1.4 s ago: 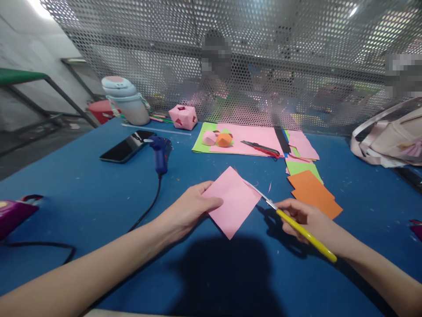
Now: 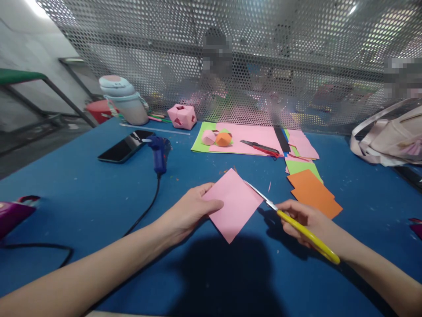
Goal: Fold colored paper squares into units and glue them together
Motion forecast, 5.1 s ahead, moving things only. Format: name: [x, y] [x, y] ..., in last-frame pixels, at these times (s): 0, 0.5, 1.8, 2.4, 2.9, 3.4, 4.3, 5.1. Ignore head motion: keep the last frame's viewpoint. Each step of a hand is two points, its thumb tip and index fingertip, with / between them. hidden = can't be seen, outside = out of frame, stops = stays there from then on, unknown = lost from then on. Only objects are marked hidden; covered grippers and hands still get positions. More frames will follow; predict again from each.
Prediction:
pink paper square: [233, 204] [233, 204] [232, 206] [234, 208] [224, 185] [227, 191] [236, 209] [240, 211]
scissors with yellow and red handles: [290, 221] [290, 221] [290, 221] [289, 218] [309, 208] [319, 204] [335, 196] [335, 196]
left hand: [224, 205]/[228, 195] [225, 205]/[227, 195] [224, 207]/[228, 196] [227, 209]/[231, 197] [216, 180]/[221, 180] [218, 185]/[218, 184] [214, 211]/[233, 209] unknown
right hand: [281, 225]/[276, 216] [281, 224]/[275, 216] [280, 226]/[277, 214] [277, 223]/[275, 212] [310, 210]/[299, 193] unknown

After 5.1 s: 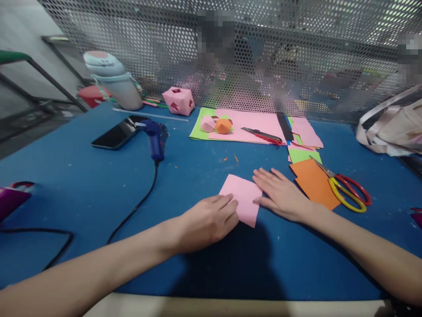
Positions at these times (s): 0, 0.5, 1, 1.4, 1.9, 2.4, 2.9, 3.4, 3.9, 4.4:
pink paper square: [241, 199] [241, 201] [241, 203] [237, 190] [240, 186] [241, 185] [244, 198] [245, 200] [248, 205] [241, 213]
right hand: [256, 203]/[252, 180] [243, 197]/[239, 168] [258, 187]/[252, 171] [251, 206]/[245, 201] [254, 198]/[258, 201] [257, 187]/[265, 195] [254, 186]/[255, 174] [253, 190]/[247, 172] [255, 192]/[253, 191] [254, 217]/[241, 213]

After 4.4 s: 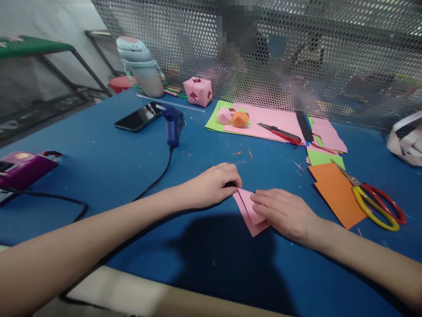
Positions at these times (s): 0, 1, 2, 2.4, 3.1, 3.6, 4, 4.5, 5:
left hand: [239, 188]/[241, 191] [232, 188]/[235, 193] [230, 187]/[234, 193] [229, 187]/[234, 193] [230, 186]/[234, 192] [246, 240]/[251, 235] [249, 240]/[251, 219] [261, 264]/[261, 246] [267, 290]/[270, 243]
right hand: [267, 216]/[253, 210] [265, 228]/[251, 220] [264, 232]/[251, 225] [263, 233]/[250, 225] [264, 237]/[255, 232] [250, 291]/[253, 231] [250, 300]/[253, 233] [250, 298]/[253, 235] [261, 260]/[253, 215]

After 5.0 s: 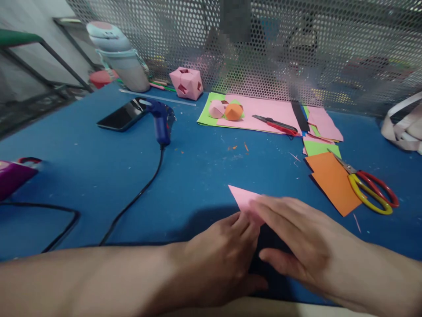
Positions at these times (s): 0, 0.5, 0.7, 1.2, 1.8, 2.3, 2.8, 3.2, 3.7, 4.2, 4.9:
pink paper square: [251, 202] [234, 191] [254, 205] [248, 202] [251, 204] [263, 211] [255, 197] [260, 191] [256, 190] [258, 199] [257, 214]
left hand: [267, 281]/[269, 236] [266, 292]/[268, 240] [265, 287]/[258, 237] [267, 291]/[263, 229] [265, 291]/[260, 234] [259, 232]/[261, 209] [249, 194]/[250, 175] [241, 189]/[245, 166] [243, 184]/[244, 160] [234, 195]/[252, 168] [229, 196]/[250, 185]
right hand: [260, 256]/[251, 211] [249, 269]/[234, 198] [275, 259]/[260, 199] [276, 264]/[251, 203] [284, 255]/[257, 199] [284, 231]/[273, 199] [275, 196]/[265, 194] [278, 183]/[276, 183] [268, 184]/[271, 180] [272, 188]/[272, 187] [270, 202]/[262, 205]

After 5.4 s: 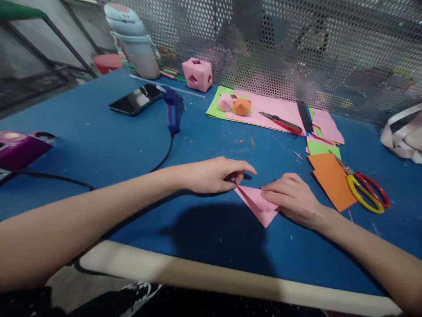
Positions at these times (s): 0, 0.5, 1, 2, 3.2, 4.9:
pink paper square: [260, 203] [259, 203] [259, 203] [259, 205] [258, 190] [264, 193]
left hand: [236, 185]/[257, 177] [235, 185]/[256, 178] [237, 187]/[246, 192] [235, 187]/[244, 192] [240, 170]/[240, 174] [250, 203]/[255, 204]
right hand: [274, 197]/[261, 197] [271, 206]/[265, 204] [275, 209]/[268, 209] [277, 216]/[272, 217] [269, 207]/[260, 204] [270, 214]/[268, 217]

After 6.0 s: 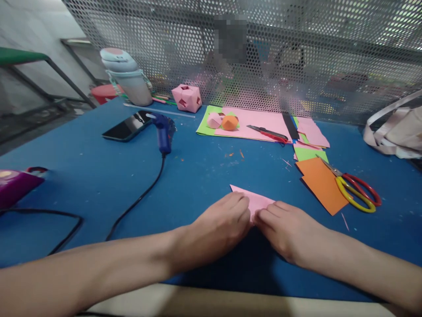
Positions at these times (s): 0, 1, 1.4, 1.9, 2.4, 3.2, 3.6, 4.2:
pink paper square: [255, 203] [250, 209] [258, 205] [255, 205] [256, 205] [256, 197] [254, 197] [247, 167]
left hand: [246, 220]/[246, 215] [247, 220]/[250, 213] [250, 221]/[247, 212] [251, 219]/[253, 204] [252, 224]/[235, 201] [253, 203]/[252, 190] [244, 197]/[253, 186] [242, 173]/[239, 178]
right hand: [263, 226]/[262, 231] [252, 233]/[240, 192] [298, 245]/[286, 200] [258, 255]/[256, 202] [275, 240]/[285, 205] [265, 210]/[262, 196] [266, 206]/[262, 196] [276, 164]/[276, 145]

